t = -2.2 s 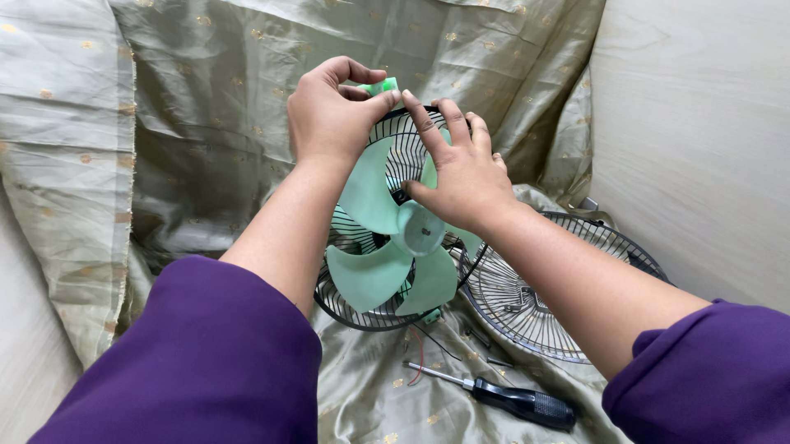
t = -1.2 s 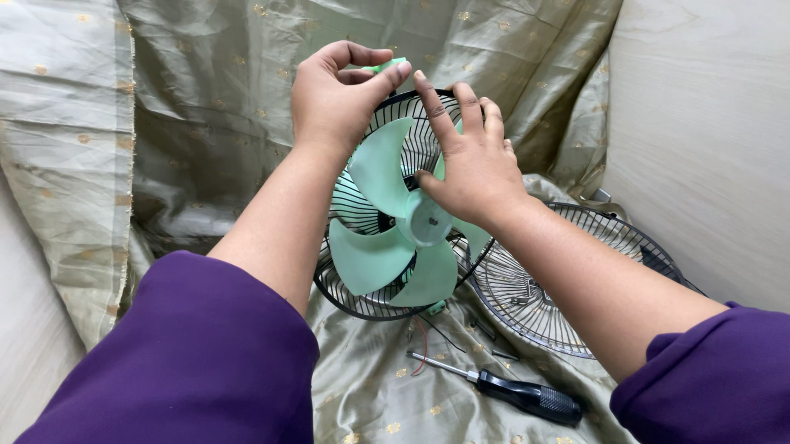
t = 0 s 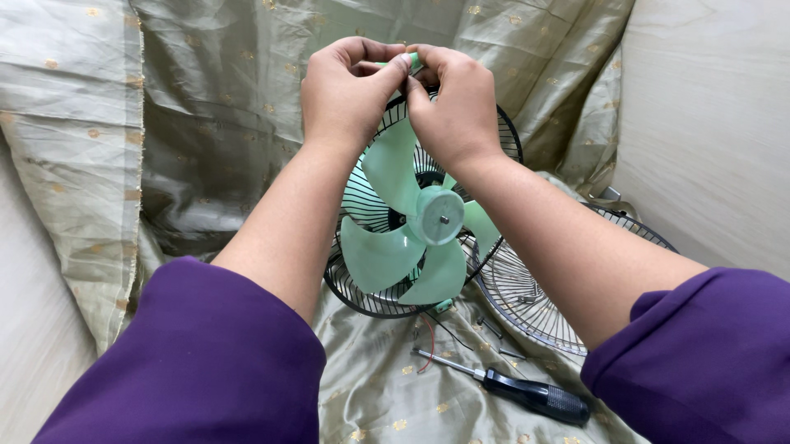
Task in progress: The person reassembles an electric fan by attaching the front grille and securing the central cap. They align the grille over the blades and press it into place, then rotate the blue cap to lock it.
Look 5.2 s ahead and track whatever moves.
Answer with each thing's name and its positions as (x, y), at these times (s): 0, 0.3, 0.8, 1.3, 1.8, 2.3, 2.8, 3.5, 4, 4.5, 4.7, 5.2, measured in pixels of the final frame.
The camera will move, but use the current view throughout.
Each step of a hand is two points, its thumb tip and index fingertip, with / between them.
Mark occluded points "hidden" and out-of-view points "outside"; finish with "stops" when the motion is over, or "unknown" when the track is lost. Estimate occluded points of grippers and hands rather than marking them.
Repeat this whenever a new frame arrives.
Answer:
left hand: (404, 61)/(395, 55) (400, 66)/(391, 51) (397, 59)/(387, 46) (395, 60)/(381, 46) (402, 67)/(385, 46) (396, 68)/(387, 49) (397, 65)/(385, 50) (401, 56)/(383, 46) (399, 54)/(382, 46) (396, 59)/(380, 52) (399, 54)/(381, 49) (404, 60)/(387, 43)
right hand: (408, 78)/(405, 53) (407, 70)/(412, 51) (395, 73)/(415, 24) (397, 70)/(402, 34) (406, 92)/(409, 27) (364, 166)/(415, 74) (367, 167)/(409, 73) stops

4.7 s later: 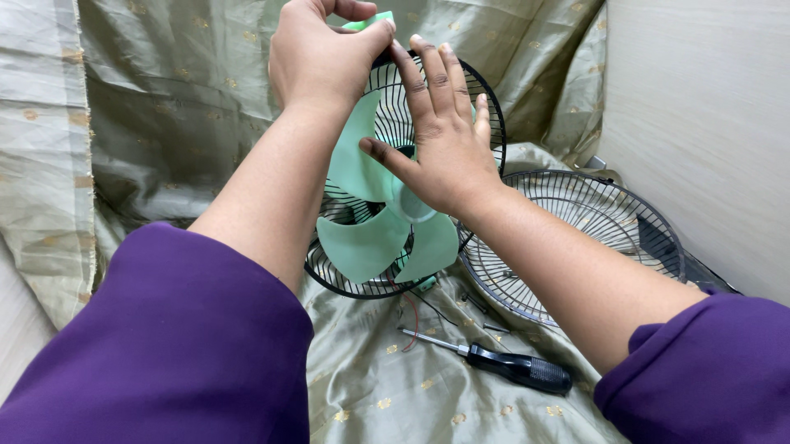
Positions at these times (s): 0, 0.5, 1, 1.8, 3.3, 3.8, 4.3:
left hand: (384, 24)/(364, 19) (389, 30)/(371, 12) (386, 31)/(363, 24) (376, 37)/(392, 10) stops
right hand: (361, 151)/(399, 48) (361, 150)/(398, 45) (360, 153)/(395, 47) (361, 151)/(395, 51) (374, 163)/(399, 82) (442, 182)/(484, 168) (377, 198)/(373, 192)

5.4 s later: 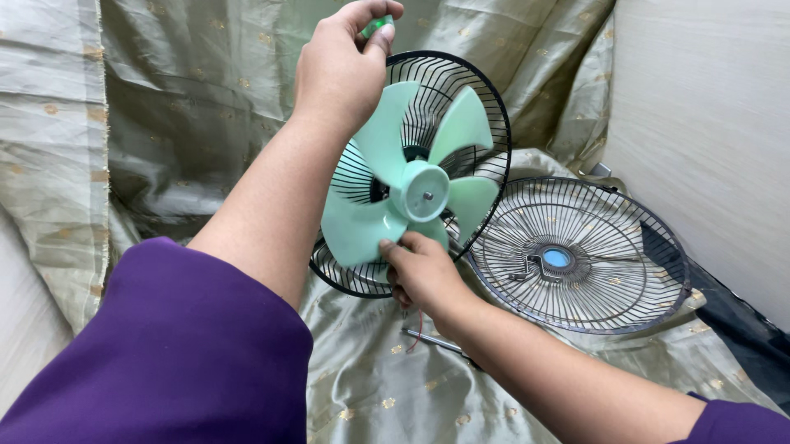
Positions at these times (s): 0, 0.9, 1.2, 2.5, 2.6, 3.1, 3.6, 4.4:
left hand: (389, 33)/(394, 12) (386, 31)/(393, 12) (386, 31)/(392, 13) (384, 29)/(377, 22) (385, 29)/(375, 19) (381, 31)/(381, 18) (381, 36)/(385, 17) (354, 190)/(267, 151)
right hand: (382, 238)/(382, 256) (395, 242)/(393, 251) (401, 191)/(413, 156) (406, 246)/(400, 247) (394, 235)/(381, 224) (421, 244)/(422, 241) (411, 215)/(417, 125) (426, 205)/(432, 165)

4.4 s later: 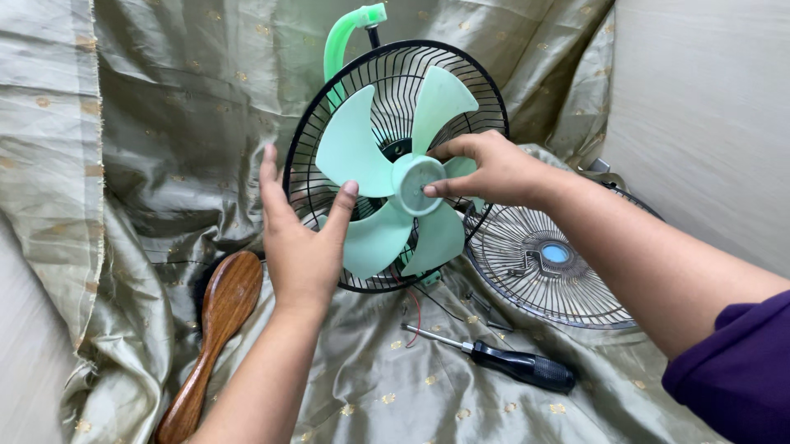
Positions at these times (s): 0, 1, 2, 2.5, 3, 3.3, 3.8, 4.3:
left hand: (354, 182)/(265, 140) (322, 177)/(308, 165) (279, 174)/(314, 173) (274, 169)/(304, 177) (283, 169)/(308, 181) (282, 170)/(310, 184) (258, 169)/(330, 173) (340, 175)/(365, 189)
right hand: (429, 198)/(435, 157) (427, 209)/(437, 171) (483, 131)/(464, 151) (454, 146)/(435, 152) (461, 144)/(440, 157) (472, 146)/(450, 179) (478, 162)/(445, 206) (470, 152)/(448, 176)

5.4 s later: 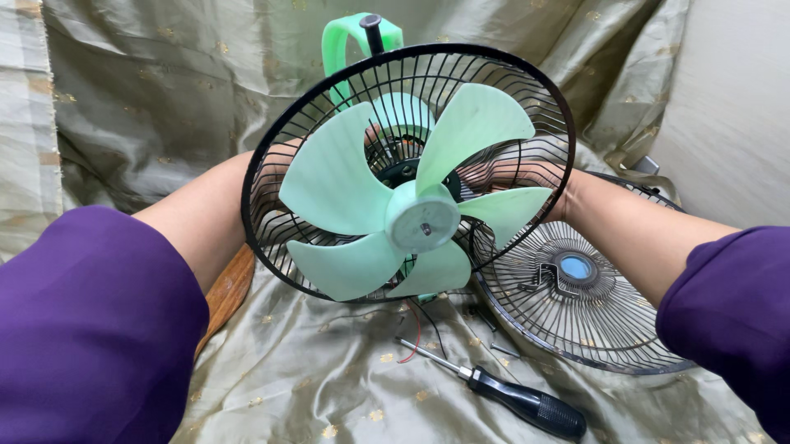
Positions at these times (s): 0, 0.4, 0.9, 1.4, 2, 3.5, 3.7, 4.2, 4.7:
left hand: (343, 150)/(363, 166) (340, 147)/(359, 161) (329, 143)/(346, 157) (249, 64)/(349, 120) (356, 168)/(332, 118) (359, 172)/(336, 131) (357, 171)/(333, 130) (358, 171)/(333, 132) (357, 174)/(333, 138)

